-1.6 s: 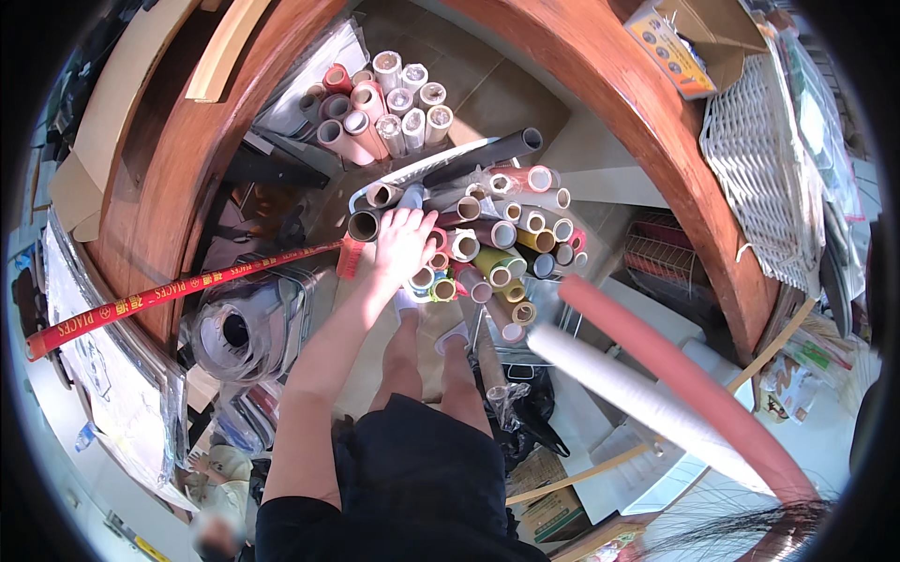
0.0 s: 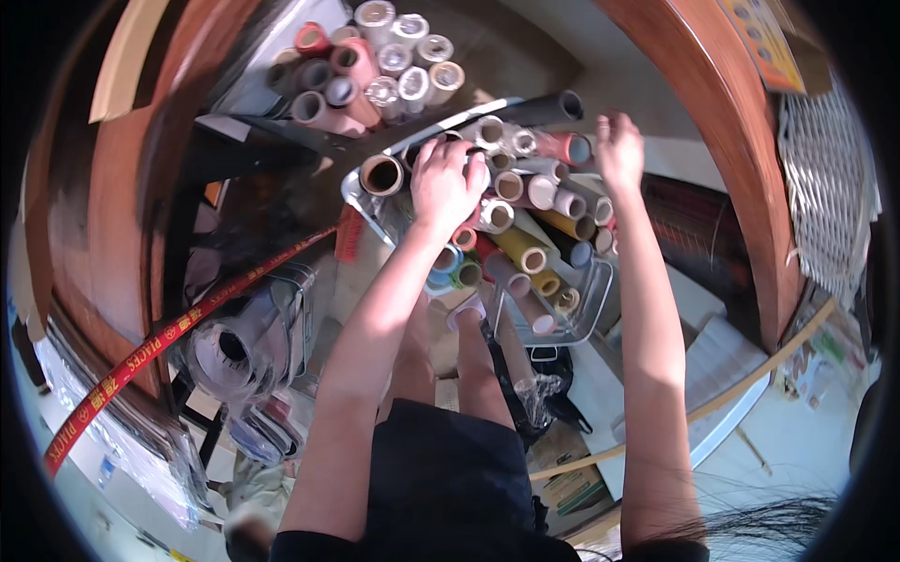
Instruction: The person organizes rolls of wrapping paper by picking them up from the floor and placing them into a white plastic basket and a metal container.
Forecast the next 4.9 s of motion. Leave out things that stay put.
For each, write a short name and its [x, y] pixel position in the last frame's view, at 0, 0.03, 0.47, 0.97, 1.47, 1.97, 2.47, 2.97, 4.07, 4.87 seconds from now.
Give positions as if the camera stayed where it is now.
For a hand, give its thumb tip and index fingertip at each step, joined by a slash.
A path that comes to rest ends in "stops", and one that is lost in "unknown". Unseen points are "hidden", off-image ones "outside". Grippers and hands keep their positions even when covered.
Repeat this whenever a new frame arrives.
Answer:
olive-gold paper roll: [560, 295] [560, 295] [560, 295] [589, 311] [647, 375] [454, 293] [413, 213] [391, 211] [397, 190] [392, 194]
dark gray paper roll: [534, 111] [534, 111] [534, 111] [534, 111] [534, 111] [534, 111] [534, 111] [534, 111] [520, 116] [490, 109]
pale pink paper roll: [532, 309] [532, 309] [532, 309] [532, 309] [532, 309] [532, 309] [532, 309] [532, 309] [532, 309] [503, 305]
left hand: [476, 160]/[467, 142] [490, 166]/[482, 150] [448, 283]/[450, 268] [463, 317]/[460, 309] [427, 262]/[413, 246] [436, 266]/[409, 246] [428, 267]/[400, 249] [411, 226]/[364, 195] [411, 217]/[422, 174] [459, 300]/[461, 278]
right hand: [579, 118]/[582, 113] [592, 128]/[595, 128] [593, 318]/[604, 278] [577, 333]/[601, 304] unknown

